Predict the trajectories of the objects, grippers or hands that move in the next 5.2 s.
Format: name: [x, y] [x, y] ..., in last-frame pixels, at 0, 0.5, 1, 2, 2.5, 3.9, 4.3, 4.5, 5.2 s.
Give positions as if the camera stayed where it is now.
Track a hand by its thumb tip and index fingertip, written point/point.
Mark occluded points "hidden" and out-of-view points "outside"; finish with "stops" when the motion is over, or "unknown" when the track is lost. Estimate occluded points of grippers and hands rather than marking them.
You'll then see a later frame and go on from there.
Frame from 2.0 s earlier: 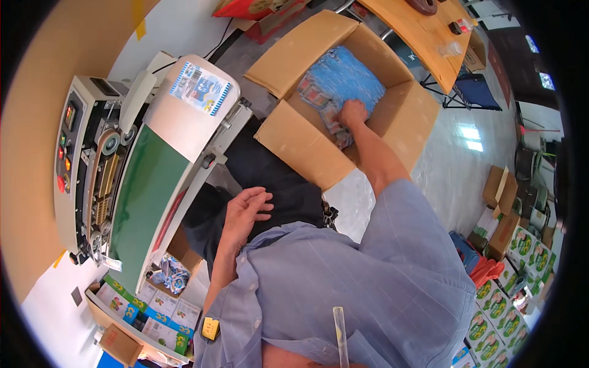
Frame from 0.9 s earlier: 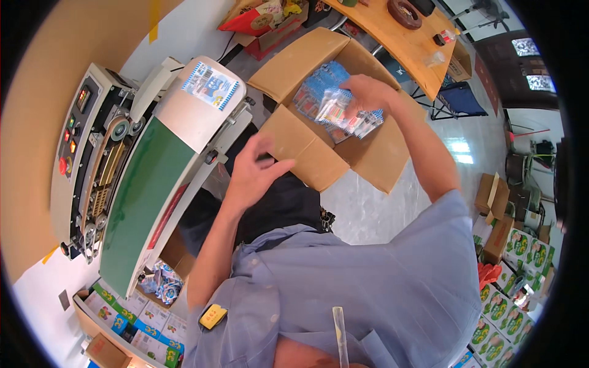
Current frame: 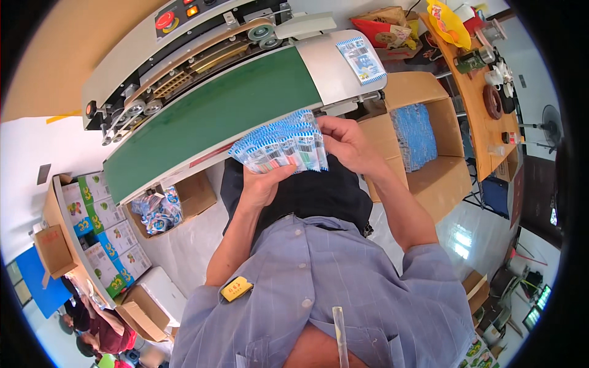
bunch of blue-edged packets: [281, 144] [271, 127] [268, 125] [265, 124] [249, 120] [246, 109] [246, 104] [242, 103] [241, 102]
blue-edged plastic packet: hidden hidden hidden [308, 78] [303, 48] [99, 137] [99, 137] [99, 137] hidden
blue-edged plastic packet: hidden hidden hidden hidden hidden hidden [302, 52] [297, 48] [207, 81]
left hand: [292, 166]/[282, 139] [280, 148]/[270, 123] [279, 148]/[273, 124] [281, 144]/[270, 120] [262, 139]/[249, 116] [265, 125]/[252, 104] [263, 122]/[248, 101] [259, 121]/[242, 101] [262, 121]/[247, 98]
right hand: [315, 137]/[302, 132] [307, 117]/[295, 116] [304, 113]/[292, 107] [314, 98]/[303, 91] [313, 57]/[304, 56] [283, 85]/[270, 82] [317, 48]/[305, 51] [297, 51]/[292, 50] [287, 73]/[273, 68]

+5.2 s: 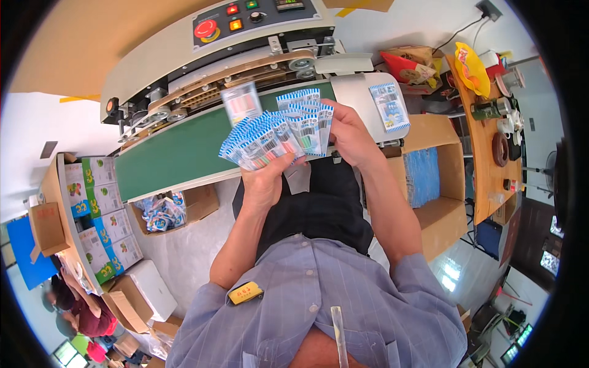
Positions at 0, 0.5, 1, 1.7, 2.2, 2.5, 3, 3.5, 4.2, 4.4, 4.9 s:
bunch of blue-edged packets: [271, 132] [275, 129] [266, 128] [269, 129] [265, 128] [268, 130] [263, 130] [263, 129] [260, 127] stops
blue-edged plastic packet: [320, 127] [338, 92] [288, 83] [288, 83] [288, 83] [288, 83] hidden hidden hidden hidden hidden
blue-edged plastic packet: hidden hidden hidden [333, 89] [264, 90] [264, 90] [264, 90] [264, 90] hidden hidden hidden
blue-edged plastic packet: hidden hidden hidden hidden [296, 117] [334, 101] [300, 92] [218, 113] [218, 113] [218, 113] hidden
blue-edged plastic packet: hidden hidden hidden hidden hidden hidden hidden [303, 125] [327, 86] [309, 91] [224, 107]
left hand: [289, 154]/[277, 128] [290, 149]/[275, 126] [282, 147]/[266, 123] [286, 146]/[271, 123] [284, 146]/[267, 123] [293, 145]/[279, 123] [290, 145]/[278, 125] [298, 144]/[289, 124] [285, 139]/[275, 120] [284, 139]/[275, 119] [291, 136]/[282, 116]
right hand: [320, 111]/[307, 102] [340, 91]/[329, 91] [315, 82]/[309, 83] [338, 85]/[328, 89] [322, 95]/[313, 91] [336, 101]/[327, 104] [314, 83]/[310, 86] [322, 124]/[318, 126] [332, 83]/[329, 86] [315, 84]/[316, 86] [318, 117]/[316, 117]

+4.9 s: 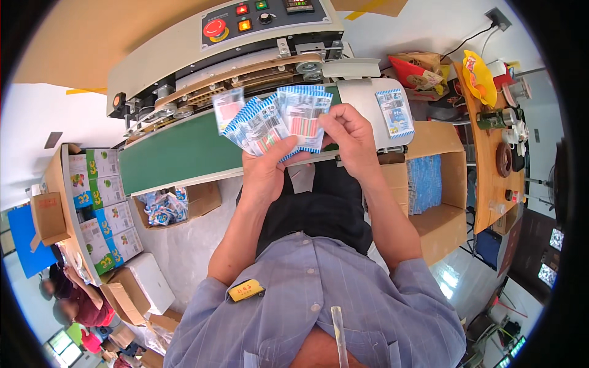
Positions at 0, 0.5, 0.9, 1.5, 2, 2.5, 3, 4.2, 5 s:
bunch of blue-edged packets: [260, 126] [257, 126] [258, 126] [250, 127] [247, 124] [267, 119] [273, 123] stops
blue-edged plastic packet: [306, 118] [306, 120] [310, 124] [335, 110] [310, 94] [220, 114] [220, 114] hidden hidden
blue-edged plastic packet: hidden hidden hidden [291, 121] [291, 118] [338, 95] [268, 87] [268, 87] hidden
blue-edged plastic packet: hidden hidden hidden hidden hidden hidden hidden [302, 125] [287, 95]
left hand: [294, 139]/[286, 118] [288, 134]/[279, 115] [287, 135]/[277, 117] [276, 133]/[259, 118] [276, 128]/[258, 113] [291, 131]/[280, 114] [295, 134]/[291, 118] [294, 136]/[296, 124] [288, 135]/[287, 125]
right hand: [321, 120]/[319, 121] [325, 117]/[314, 112] [319, 125]/[313, 121] [346, 105]/[335, 104] [328, 83]/[325, 82] [343, 90]/[336, 93] [323, 105]/[323, 104] [311, 119]/[308, 116] [328, 91]/[325, 89]

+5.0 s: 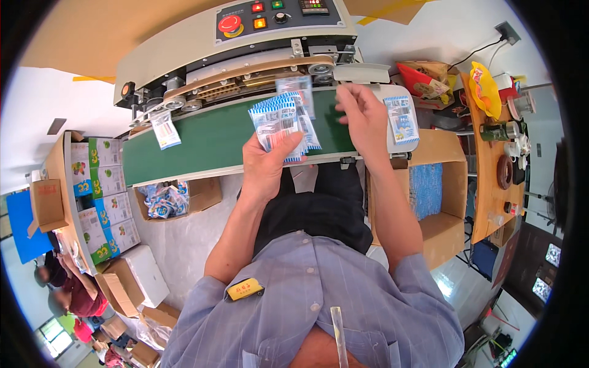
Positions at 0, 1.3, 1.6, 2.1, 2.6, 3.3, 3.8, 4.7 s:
blue-edged plastic packet: hidden [352, 105] [336, 91] [253, 105] [253, 105] [253, 105] hidden hidden
blue-edged plastic packet: hidden hidden hidden [352, 102] [199, 132] [199, 132] [199, 132] hidden
blue-edged plastic packet: hidden hidden hidden [300, 118] [305, 119] [316, 111] [316, 111] hidden
bunch of blue-edged packets: hidden hidden hidden hidden hidden hidden [408, 189] [401, 174]
left hand: [296, 134]/[295, 124] [301, 124]/[301, 118] [295, 122]/[293, 116] [307, 122]/[308, 118] [316, 133]/[309, 117] [318, 157]/[313, 144] [352, 208]/[350, 198] [340, 207]/[336, 199]
right hand: [337, 93]/[334, 91] [352, 103]/[343, 107] [343, 85]/[335, 92] [350, 103]/[342, 105] [334, 98]/[328, 100] [330, 102]/[326, 99] [420, 197]/[424, 196] [393, 175]/[402, 174]

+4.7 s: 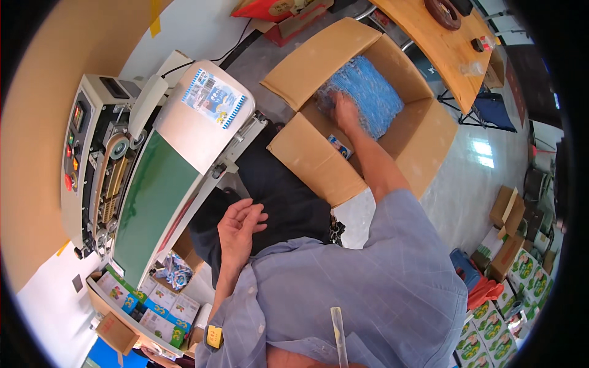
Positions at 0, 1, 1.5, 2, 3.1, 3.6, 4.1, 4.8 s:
bunch of blue-edged packets: [331, 101] [245, 201] [219, 217] [216, 225] [158, 228] [142, 223] [145, 220] [138, 218]
blue-edged plastic packet: hidden hidden hidden hidden [165, 141] [140, 166] stops
blue-edged plastic packet: hidden hidden hidden hidden [167, 204] [148, 199] [150, 195] [144, 170]
left hand: [254, 210]/[252, 201] [267, 212]/[256, 179] [237, 220]/[225, 201] [230, 230]/[215, 212] [175, 234]/[155, 222] [158, 229]/[139, 217] [163, 222]/[142, 212] [151, 219]/[136, 209]
right hand: [327, 107]/[335, 99] [251, 198]/[244, 175] [243, 211]/[232, 195] [233, 220]/[226, 207] [171, 140]/[168, 137] [144, 155]/[148, 144] [162, 194]/[162, 190] [164, 154]/[164, 154]

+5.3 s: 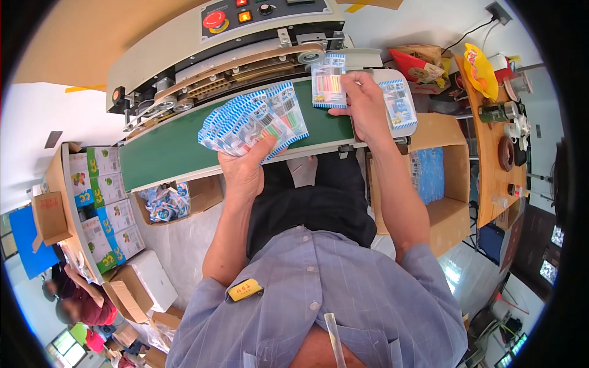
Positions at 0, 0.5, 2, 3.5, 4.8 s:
bunch of blue-edged packets: [254, 121] [264, 119] [256, 119] [267, 115] [276, 115]
blue-edged plastic packet: [329, 81] [248, 88] hidden hidden hidden
blue-edged plastic packet: hidden [308, 105] [168, 128] hidden hidden
blue-edged plastic packet: hidden hidden [343, 77] [142, 138] hidden
left hand: [272, 139]/[255, 116] [291, 133]/[278, 110] [278, 128]/[270, 112] [284, 126]/[278, 112] [298, 124]/[291, 111]
right hand: [343, 77]/[339, 80] [317, 110]/[306, 104] [354, 79]/[350, 82] [325, 84]/[320, 79] [344, 96]/[335, 97]

